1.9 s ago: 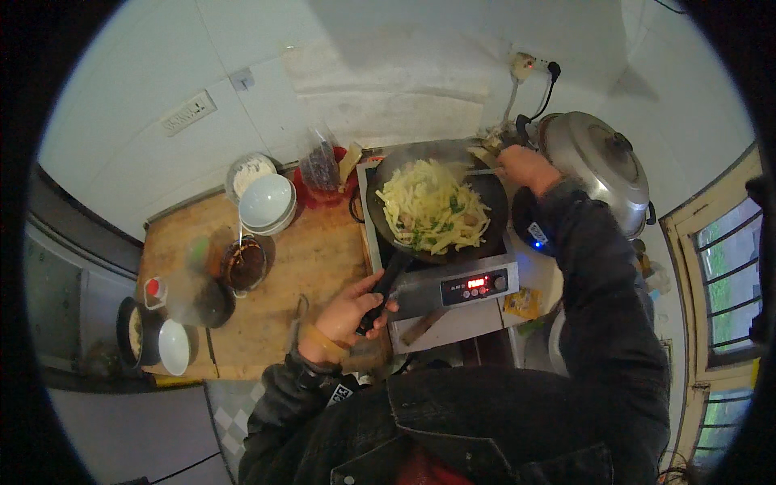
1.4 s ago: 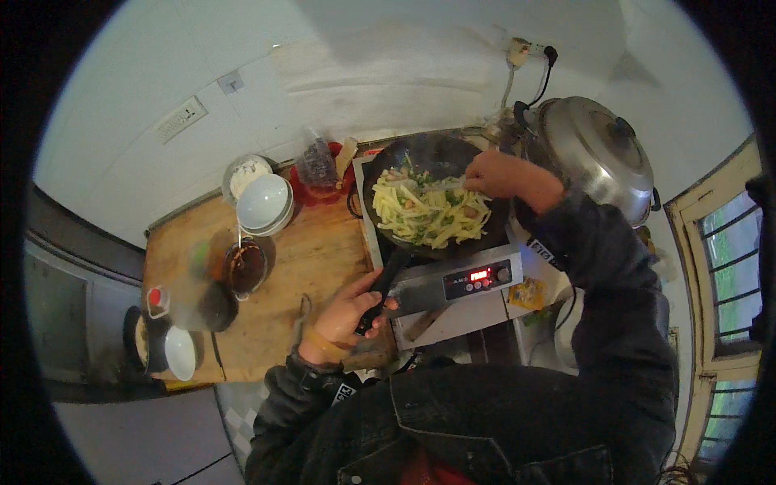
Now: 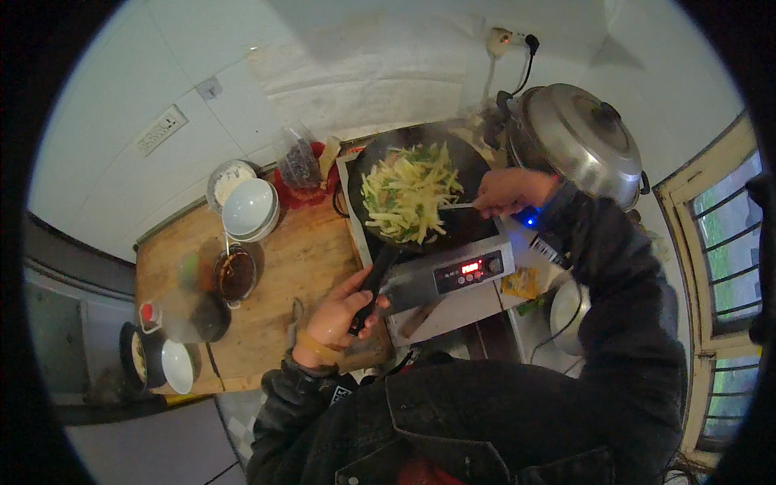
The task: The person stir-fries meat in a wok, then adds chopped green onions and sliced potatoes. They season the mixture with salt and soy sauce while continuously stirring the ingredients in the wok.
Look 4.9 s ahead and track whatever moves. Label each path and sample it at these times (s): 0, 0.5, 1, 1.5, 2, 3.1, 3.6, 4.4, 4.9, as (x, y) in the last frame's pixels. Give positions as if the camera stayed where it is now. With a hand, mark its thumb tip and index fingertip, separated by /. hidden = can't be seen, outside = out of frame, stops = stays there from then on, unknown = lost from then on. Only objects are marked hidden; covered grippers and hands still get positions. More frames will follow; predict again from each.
metal spatula: (453, 206) (488, 168) (451, 181) (449, 181) (423, 159) (411, 183) (484, 175) (448, 187) (477, 184)
left hand: (366, 295)/(374, 269) (366, 296)/(373, 269) (365, 295)/(373, 269) (365, 295)/(371, 269) (365, 296)/(372, 270) (366, 293)/(372, 267) (364, 293)/(373, 267) (362, 292)/(370, 268) (368, 279)/(380, 266)
right hand: (482, 206)/(494, 214) (511, 166)/(520, 169) (472, 184)/(481, 182) (486, 177)/(492, 173) (450, 151)/(456, 145) (449, 191)/(459, 194) (509, 175)/(518, 177) (488, 189)/(491, 183) (507, 180)/(519, 183)

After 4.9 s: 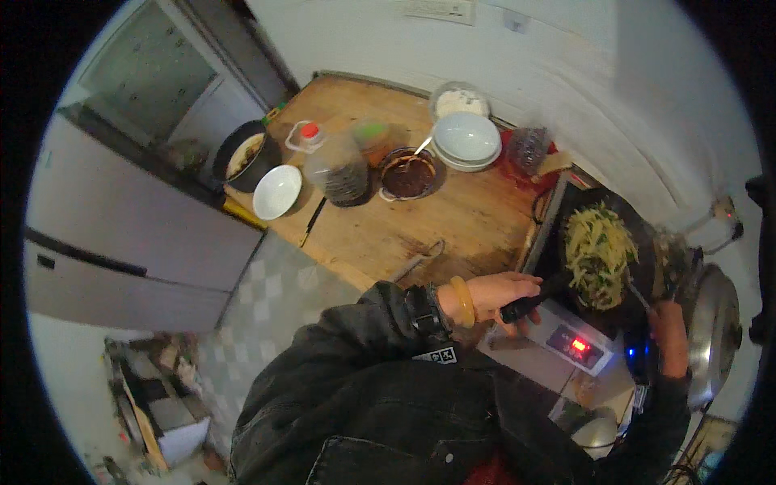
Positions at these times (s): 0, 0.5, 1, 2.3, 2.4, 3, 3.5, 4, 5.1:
metal spatula: (635, 292) (626, 320) (625, 297) (625, 297) (625, 297) (625, 297) (625, 297) (625, 297) hidden
tan seasoning packet: (554, 162) (554, 162) (554, 162) (577, 143) (576, 137) (508, 143) (619, 205) (614, 203) (603, 192)
left hand: (536, 289)/(540, 284) (357, 242)/(379, 247) (280, 149)/(294, 149) (206, 161)/(215, 153) (206, 157)/(217, 148) (489, 162)/(509, 143) (604, 208)/(608, 203) (606, 201)/(604, 195) (602, 194)/(597, 188)
right hand: (653, 311)/(656, 320) (656, 326)/(664, 327) (483, 316)/(516, 290) (590, 155)/(598, 157) (591, 148)/(598, 151) (540, 149)/(546, 154) (634, 223)/(642, 216) (633, 225)/(637, 220) (625, 205)/(625, 202)

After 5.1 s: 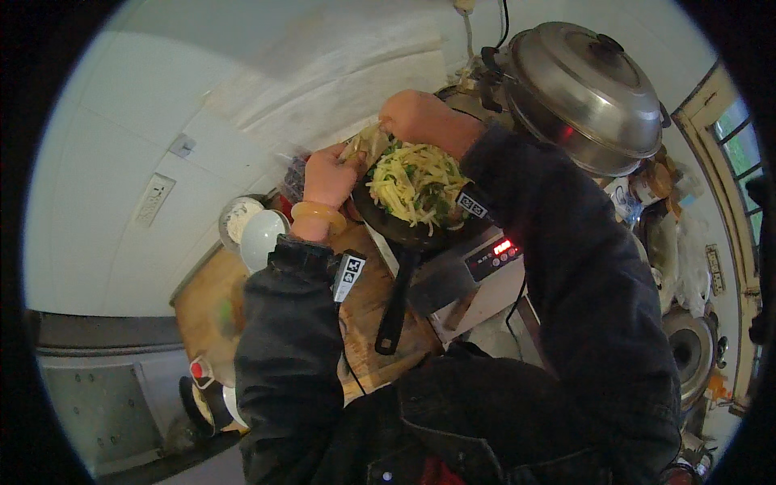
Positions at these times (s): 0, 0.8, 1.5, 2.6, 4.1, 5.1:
tan seasoning packet: (365, 147) (373, 170) (325, 139) (329, 168) stops
round divided seasoning box with clear lid: (230, 318) (230, 318) (230, 318) (230, 318) (232, 298) (136, 353)
left hand: (359, 156)/(354, 154) (363, 176)/(363, 176) (327, 275)/(315, 254) (261, 403)/(267, 395) (229, 315)/(236, 316) (143, 388)/(144, 377)
right hand: (385, 131)/(386, 127) (396, 152)/(398, 148) (338, 115)/(350, 115) (256, 168)/(272, 157) (353, 386)/(358, 375) (358, 401)/(360, 387)

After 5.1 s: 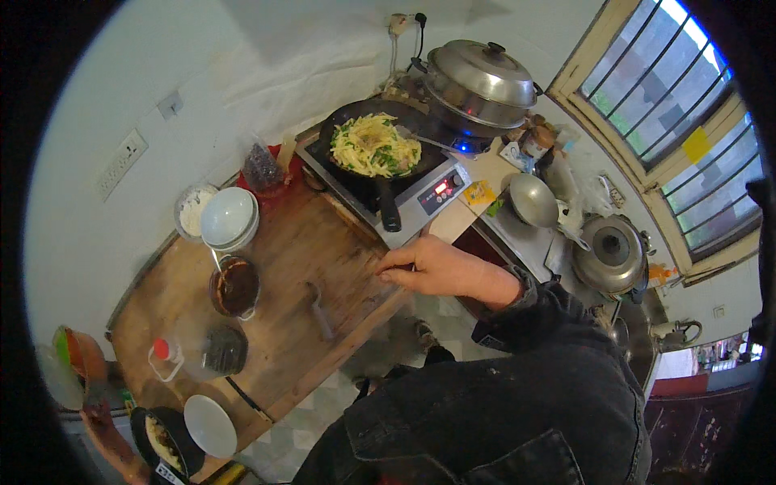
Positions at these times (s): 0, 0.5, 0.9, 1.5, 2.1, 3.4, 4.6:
round divided seasoning box with clear lid: (78, 356) (273, 315) (338, 282) (364, 237) (377, 199) (353, 172) (335, 190)
small seasoning spoon: hidden hidden (334, 245) (334, 245) (339, 200) (319, 199) (383, 119)
left hand: (89, 417)/(89, 403) (251, 406)/(249, 386) (335, 352)/(321, 346) (349, 332)/(334, 324) (357, 286)/(356, 286) (334, 253)/(332, 258) (307, 268)/(306, 263)
right hand: (387, 279)/(381, 273) (526, 146)/(523, 148) (523, 152)/(525, 154) (494, 138)/(486, 138) (381, 183)/(391, 180) (347, 180)/(350, 190) (406, 121)/(405, 130)

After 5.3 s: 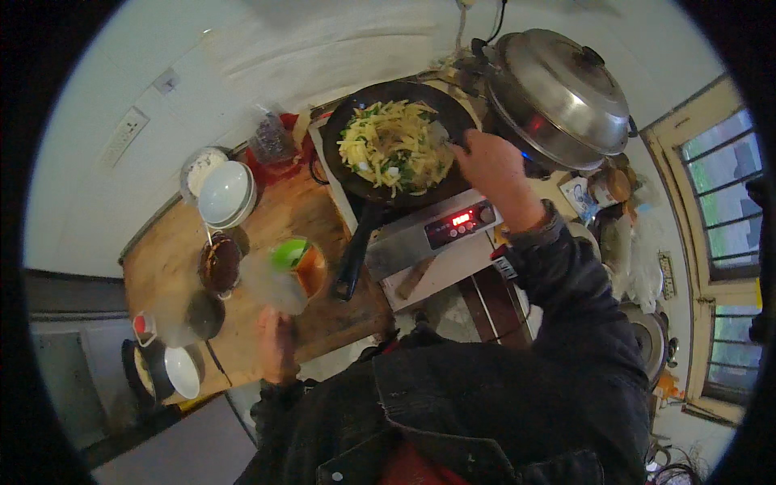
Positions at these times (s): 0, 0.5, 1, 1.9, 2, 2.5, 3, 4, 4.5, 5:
metal spatula: (446, 141) (462, 147) (424, 158) (435, 168) (437, 166) (443, 163) (434, 165) (435, 163) (409, 166) (422, 161)
left hand: (276, 312)/(282, 318) (271, 308)/(277, 306) (347, 266)/(344, 245) (351, 263)/(351, 240) (351, 263)/(351, 240) (352, 262)/(353, 241) (352, 263)/(354, 240) (357, 262)/(356, 240) (363, 261)/(361, 240) (367, 262)/(364, 240)
right hand: (450, 153)/(464, 151) (486, 166)/(488, 164) (457, 161)/(469, 168) (454, 163)/(477, 168) (456, 162)/(479, 166) (475, 159)/(480, 159) (459, 160)/(474, 164) (464, 159)/(471, 162) (429, 164)/(445, 165) (454, 166)/(455, 165)

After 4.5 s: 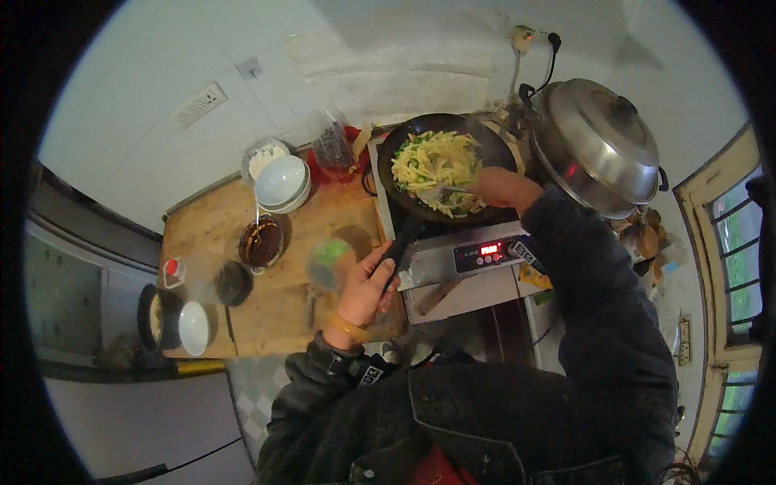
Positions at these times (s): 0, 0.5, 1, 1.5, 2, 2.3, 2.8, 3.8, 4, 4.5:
metal spatula: (449, 189) (461, 184) (509, 171) (470, 165) (519, 174) (464, 186) (516, 158) (493, 131) (478, 135) (449, 121)
left hand: (391, 261)/(394, 244) (394, 262)/(397, 245) (401, 256)/(414, 254) (413, 252)/(417, 254) (408, 252)/(419, 252) (409, 253)/(413, 254) (403, 254)/(416, 250) (383, 260)/(396, 244) stops
right hand: (469, 193)/(483, 197) (490, 198)/(491, 197) (538, 163)/(540, 167) (481, 165)/(497, 169) (538, 171)/(555, 176) (475, 191)/(491, 202) (533, 151)/(545, 155) (520, 137)/(525, 135) (496, 132)/(502, 126) (474, 111)/(483, 108)

